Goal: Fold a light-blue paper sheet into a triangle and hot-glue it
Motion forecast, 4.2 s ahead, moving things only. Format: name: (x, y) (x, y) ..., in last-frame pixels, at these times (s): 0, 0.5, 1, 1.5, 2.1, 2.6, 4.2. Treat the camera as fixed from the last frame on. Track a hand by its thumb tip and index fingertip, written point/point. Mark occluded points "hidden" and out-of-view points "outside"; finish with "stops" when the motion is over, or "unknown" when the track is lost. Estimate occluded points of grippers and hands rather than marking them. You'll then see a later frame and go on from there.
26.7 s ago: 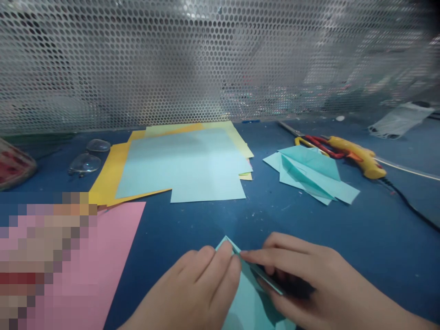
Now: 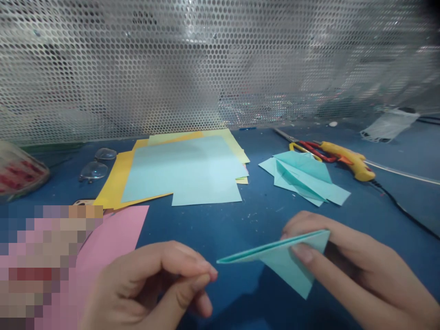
light-blue folded paper sheet: (283, 258) (264, 265) (263, 255) (235, 263) (236, 269) (237, 270) (235, 266)
right hand: (291, 243)/(287, 260) (305, 262)/(275, 261) (273, 243)/(288, 272) (250, 258)/(235, 230) (257, 251)/(242, 249) (266, 249)/(256, 272) (268, 273)/(245, 274)

